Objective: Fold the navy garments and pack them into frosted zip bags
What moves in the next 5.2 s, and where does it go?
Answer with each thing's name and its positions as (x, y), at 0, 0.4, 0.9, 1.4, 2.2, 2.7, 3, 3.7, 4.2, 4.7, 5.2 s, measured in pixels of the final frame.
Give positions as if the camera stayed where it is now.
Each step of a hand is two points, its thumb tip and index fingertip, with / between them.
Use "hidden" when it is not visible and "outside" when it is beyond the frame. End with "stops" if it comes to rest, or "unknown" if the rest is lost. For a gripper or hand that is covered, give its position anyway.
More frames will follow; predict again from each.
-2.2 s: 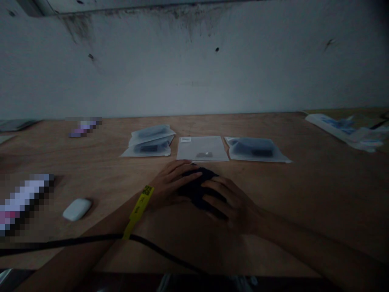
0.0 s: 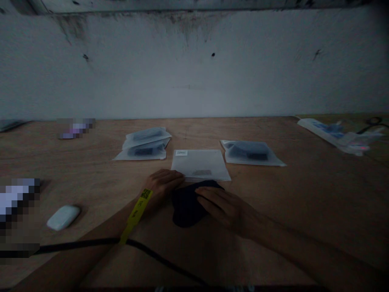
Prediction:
navy garment: (193, 203) (187, 217) (195, 203) (200, 199) (205, 187) (199, 175) (198, 173) (197, 176) (199, 173) (192, 168) (192, 169)
frosted zip bag with white label: (200, 164) (200, 167) (205, 169) (205, 169) (206, 173) (202, 173) (202, 174) (199, 177) (204, 174) (194, 169) (194, 170)
left hand: (181, 184)/(186, 180) (182, 187)/(186, 183) (182, 190)/(190, 181) (185, 193)/(196, 180) (191, 204)/(205, 188) (182, 200)/(196, 192) (180, 200)/(189, 194) (173, 191)/(175, 191) (181, 196)/(177, 199) (177, 188)/(181, 187) (172, 187)/(169, 193)
right hand: (212, 205)/(199, 200) (205, 217)/(198, 217) (215, 197)/(205, 188) (223, 191)/(208, 181) (226, 187)/(215, 186) (206, 197)/(208, 186) (207, 197)/(208, 187) (220, 188)/(216, 188) (187, 212)/(181, 205) (200, 199)/(194, 195) (228, 185)/(225, 185)

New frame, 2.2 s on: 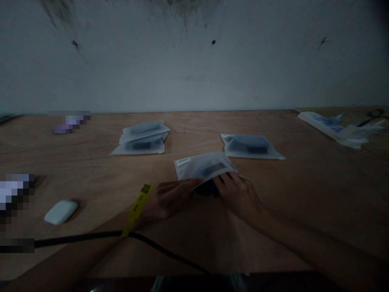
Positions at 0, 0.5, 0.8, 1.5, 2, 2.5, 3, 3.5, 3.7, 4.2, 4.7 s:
navy garment: (204, 180) (198, 169) (197, 167) (196, 170) (198, 167) (191, 162) (191, 163) (195, 172) (199, 173) (244, 139) (250, 137)
frosted zip bag with white label: (205, 166) (201, 167) (202, 168) (198, 170) (203, 167) (193, 163) (193, 164) (197, 171) (200, 173) (246, 139) (254, 138)
left hand: (190, 197)/(204, 181) (182, 193)/(195, 185) (179, 193)/(188, 187) (172, 185)/(174, 185) (180, 190)/(176, 192) (176, 181)/(180, 181) (171, 181)/(168, 187) (175, 194)/(172, 197) (179, 198)/(174, 199) (180, 192)/(191, 181) (182, 194)/(194, 181)
right hand: (225, 181)/(215, 180) (205, 191)/(207, 180) (206, 190)/(207, 180) (219, 181)/(215, 181) (186, 205)/(180, 199) (199, 192)/(193, 188) (227, 179)/(224, 179) (218, 177)/(204, 167) (218, 179)/(207, 173) (265, 145)/(255, 139) (226, 164)/(222, 147)

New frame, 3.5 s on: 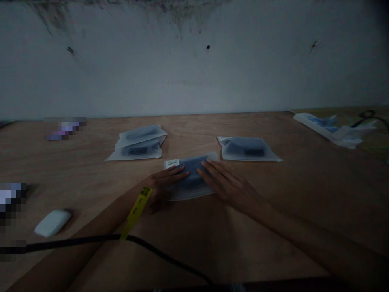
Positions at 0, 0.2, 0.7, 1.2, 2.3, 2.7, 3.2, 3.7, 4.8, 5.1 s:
navy garment: (192, 176) (196, 178) (241, 142) (247, 140) hidden hidden hidden hidden hidden hidden
frosted zip bag with white label: (193, 176) (196, 179) (243, 142) (251, 141) (259, 134) stops
navy garment: hidden hidden hidden hidden (142, 133) (142, 133) (142, 137) (171, 155) (195, 166) (197, 167)
frosted zip bag: (142, 135) (142, 135) (142, 135) (142, 135) (142, 135) (143, 135) (143, 138) (172, 157) (194, 169) (196, 169)
left hand: (173, 200)/(169, 203) (176, 204)/(172, 205) (177, 198)/(188, 186) (179, 200)/(191, 186) (147, 158)/(148, 143) (153, 159)/(149, 144) (138, 153)/(143, 148) (169, 177)/(174, 175) (170, 188)/(166, 188) (172, 188)/(167, 190)
right hand: (216, 181)/(201, 171) (216, 183)/(204, 177) (262, 147)/(252, 142) (224, 167)/(220, 150) (212, 195)/(203, 180) (212, 194)/(203, 181) (212, 190)/(204, 183) (213, 189)/(205, 181) (218, 189)/(217, 184) (206, 192)/(202, 190)

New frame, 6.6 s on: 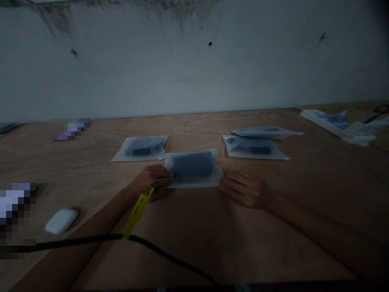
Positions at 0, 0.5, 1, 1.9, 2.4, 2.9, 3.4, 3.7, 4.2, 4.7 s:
navy garment: (193, 166) (193, 166) (193, 166) (204, 169) (203, 194) (198, 206) (198, 199) (202, 205) (209, 197) (205, 196)
frosted zip bag: (193, 169) (194, 169) (196, 168) (205, 170) (207, 171) (200, 162) (202, 158) (202, 157) (198, 153) (198, 153)
left hand: (170, 187)/(163, 191) (176, 191)/(167, 190) (178, 187)/(171, 193) (186, 195)/(193, 176) (184, 198)/(195, 177) (180, 180)/(185, 170) (181, 181)/(189, 164) (182, 192)/(191, 168) (186, 204)/(190, 166) (185, 198)/(191, 165)
right hand: (225, 188)/(222, 188) (223, 186)/(221, 184) (218, 203)/(205, 197) (204, 206)/(202, 183) (217, 217)/(209, 215) (216, 239)/(206, 233) (218, 207)/(207, 195) (219, 199)/(213, 191) (225, 164)/(221, 158) (213, 224)/(203, 201)

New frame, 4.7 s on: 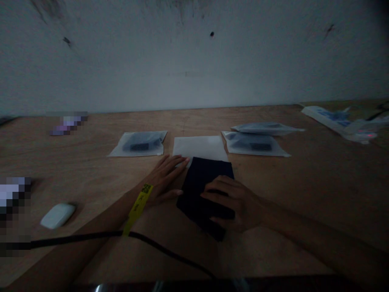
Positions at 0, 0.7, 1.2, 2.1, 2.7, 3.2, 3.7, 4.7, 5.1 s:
navy garment: (205, 193) (209, 194) (209, 194) (208, 192) (202, 181) (196, 178) (196, 179) (197, 200) (198, 210)
left hand: (184, 194)/(190, 162) (185, 215)/(202, 188) (187, 208)/(207, 209) (184, 233)/(198, 206) (165, 194)/(163, 191) (149, 171)/(156, 170) (156, 165)/(157, 164) unknown
right hand: (212, 220)/(202, 198) (216, 188)/(210, 185) (223, 218)/(202, 197) (223, 182)/(216, 170) (237, 163)/(241, 144) (237, 169)/(240, 144) (234, 163)/(234, 158) unknown

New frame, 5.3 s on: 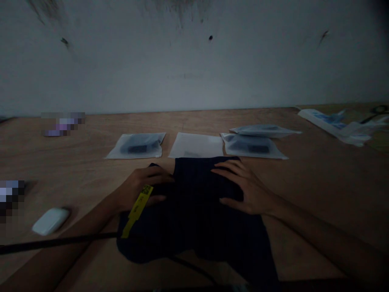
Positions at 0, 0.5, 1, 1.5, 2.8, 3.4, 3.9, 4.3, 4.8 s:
navy garment: (196, 213) (198, 207) (197, 206) (198, 205) (199, 215) (192, 189) stops
left hand: (167, 198)/(176, 183) (169, 233)/(192, 192) (170, 227)/(190, 189) (178, 242)/(170, 235) (134, 245)/(148, 249) (157, 169)/(161, 154) (156, 165)/(155, 153) (161, 179)/(168, 166) (172, 198)/(186, 179)
right hand: (220, 203)/(212, 172) (223, 205)/(212, 176) (222, 219)/(207, 182) (232, 245)/(230, 238) (270, 239)/(255, 225) (234, 163)/(233, 159) (232, 161)/(233, 159) (234, 173)/(228, 159) (222, 192)/(210, 173)

